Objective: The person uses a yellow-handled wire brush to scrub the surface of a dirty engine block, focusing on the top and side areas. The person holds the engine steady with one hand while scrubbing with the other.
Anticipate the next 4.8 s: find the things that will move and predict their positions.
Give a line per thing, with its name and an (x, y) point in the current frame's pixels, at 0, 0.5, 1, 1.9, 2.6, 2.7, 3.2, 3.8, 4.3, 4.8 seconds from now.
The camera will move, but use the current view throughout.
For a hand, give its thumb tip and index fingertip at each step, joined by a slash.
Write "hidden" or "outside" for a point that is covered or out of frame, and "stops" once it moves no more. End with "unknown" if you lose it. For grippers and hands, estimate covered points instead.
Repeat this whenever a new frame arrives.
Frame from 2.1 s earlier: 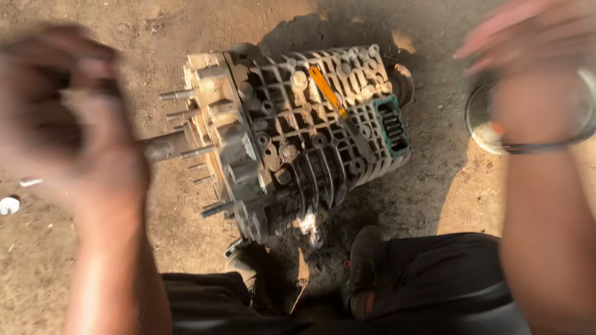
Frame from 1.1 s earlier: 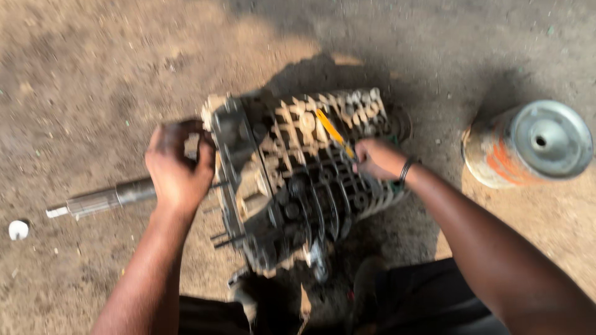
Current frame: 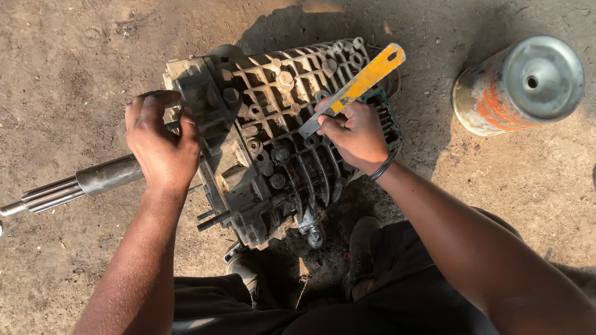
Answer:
yellow and silver hacksaw blade: (352, 91) (334, 119) (368, 105) (359, 113) (358, 110) (360, 104) (353, 112) (351, 113) (357, 97) (360, 97)
left hand: (181, 115)/(176, 102) (171, 116)/(172, 105) (168, 113)/(161, 107) (168, 112)/(162, 106) (162, 112)/(161, 106) stops
right hand: (322, 119)/(318, 109) (310, 133)/(308, 127) (334, 121)/(330, 123) (311, 139)/(312, 139) (311, 136)/(317, 143) (312, 131)/(312, 133) (307, 134)/(308, 136) (305, 135)/(307, 137) (307, 127)/(308, 134) (310, 126)/(310, 134)

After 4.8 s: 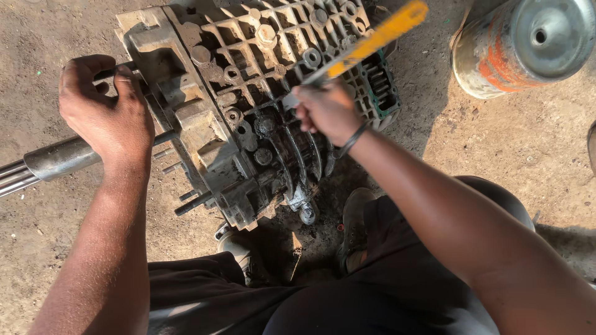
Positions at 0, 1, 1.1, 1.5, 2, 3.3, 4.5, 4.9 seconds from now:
yellow and silver hacksaw blade: (354, 56) (339, 64) (353, 50) (357, 44) (320, 72) (350, 70) (378, 88) (361, 113)
right hand: (298, 91)/(297, 101) (291, 93)/(305, 108) (295, 91)/(300, 102) (301, 86)/(304, 95) (284, 97)/(291, 102) (302, 100)/(312, 108) (320, 94)/(317, 112) (312, 108)/(306, 124)

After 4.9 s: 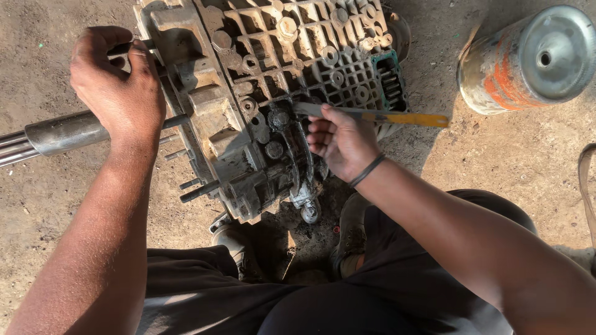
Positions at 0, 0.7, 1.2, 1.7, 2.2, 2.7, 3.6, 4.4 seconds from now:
yellow and silver hacksaw blade: (371, 115) (376, 70) (391, 39) (395, 31) (329, 20) (374, 47) (359, 38) (356, 50)
right hand: (323, 106)/(316, 122) (317, 91)/(313, 103) (326, 70)/(323, 80) (332, 55)/(325, 71) (303, 58)/(307, 60) (314, 65)/(311, 72) (309, 61)/(306, 67) (310, 58)/(310, 69)

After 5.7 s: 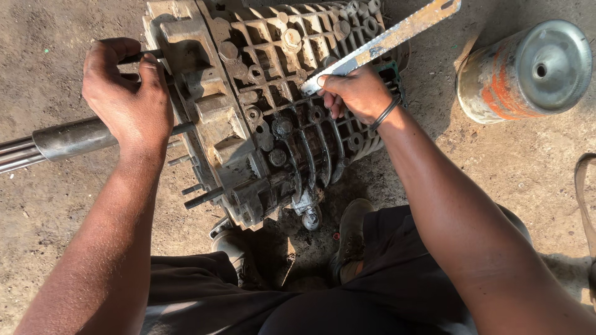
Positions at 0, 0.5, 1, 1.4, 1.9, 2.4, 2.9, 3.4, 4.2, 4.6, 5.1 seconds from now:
yellow and silver hacksaw blade: (380, 47) (380, 59) (377, 64) (375, 64) (368, 56) (363, 69) (382, 43) (328, 83) (355, 65) (333, 111) (520, 38)
left hand: (143, 65)/(138, 54) (142, 69)/(137, 55) (135, 70)/(135, 55) (133, 74)/(135, 58) (130, 78)/(134, 59) (127, 70)/(130, 56) (137, 65)/(129, 53) (250, 116)/(245, 115) (265, 137)/(263, 139) (274, 142)/(272, 136) (200, 67)/(184, 55)
right hand: (324, 80)/(323, 89) (321, 82)/(323, 96) (320, 82)/(319, 98) (319, 80)/(318, 97) (313, 80)/(312, 95) (315, 75)/(313, 89) (315, 66)/(316, 82) (273, 127)/(275, 128) (293, 115)/(292, 119) (338, 119)/(326, 93) (509, 59)/(501, 58)

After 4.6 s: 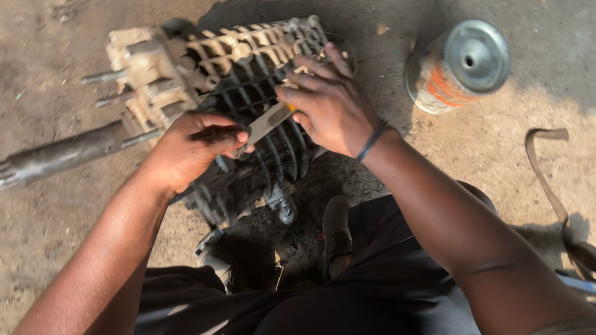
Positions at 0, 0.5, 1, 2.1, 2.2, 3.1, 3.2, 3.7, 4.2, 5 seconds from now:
yellow and silver hacksaw blade: (291, 106) (441, 38) (372, 152) (400, 133) (399, 121) (333, 110) (326, 115) (313, 115) (306, 133) (295, 142)
left hand: (243, 137)/(243, 134) (175, 83)/(161, 75) (190, 92)/(167, 79) (173, 74)/(139, 59) (172, 69)/(134, 48) (127, 78)/(100, 71) stops
right hand: (296, 113)/(282, 92) (437, 56)/(431, 56) (370, 155)/(369, 139) (400, 137)/(393, 137) (401, 128)/(394, 129) (335, 121)/(316, 105) (333, 125)/(312, 109) (316, 124)/(303, 105) (293, 134)/(291, 117) (278, 133)/(274, 112)

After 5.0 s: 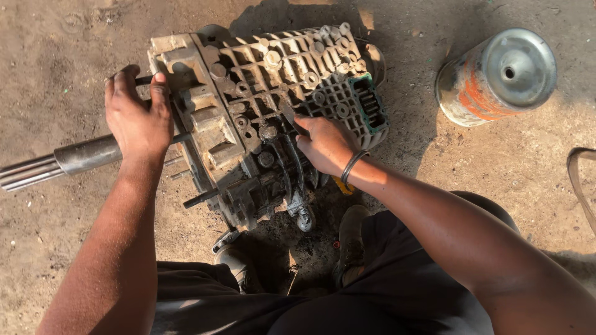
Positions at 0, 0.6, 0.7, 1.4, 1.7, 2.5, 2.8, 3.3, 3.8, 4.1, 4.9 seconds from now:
yellow and silver hacksaw blade: (314, 147) (306, 143) (306, 139) (328, 133) (334, 85) (357, 65) (359, 63) (353, 67) (353, 57) (362, 61) (346, 61)
left hand: (160, 78)/(135, 71) (156, 75)/(132, 72) (155, 76)/(132, 73) (218, 98)/(208, 78) (250, 111)/(253, 112) (120, 70)/(117, 66) (156, 81)/(129, 77) (164, 82)/(136, 81) (161, 82)/(140, 82) (158, 81)/(140, 81) (152, 78)/(138, 80)
right hand: (297, 137)/(295, 116) (297, 135)/(298, 111) (301, 128)/(300, 106) (317, 126)/(301, 117) (356, 74)/(311, 81) (313, 78)/(311, 78) (319, 74)/(316, 80) (318, 77)/(314, 86) (314, 69)/(308, 77) (323, 72)/(318, 80) (313, 71)/(307, 78)

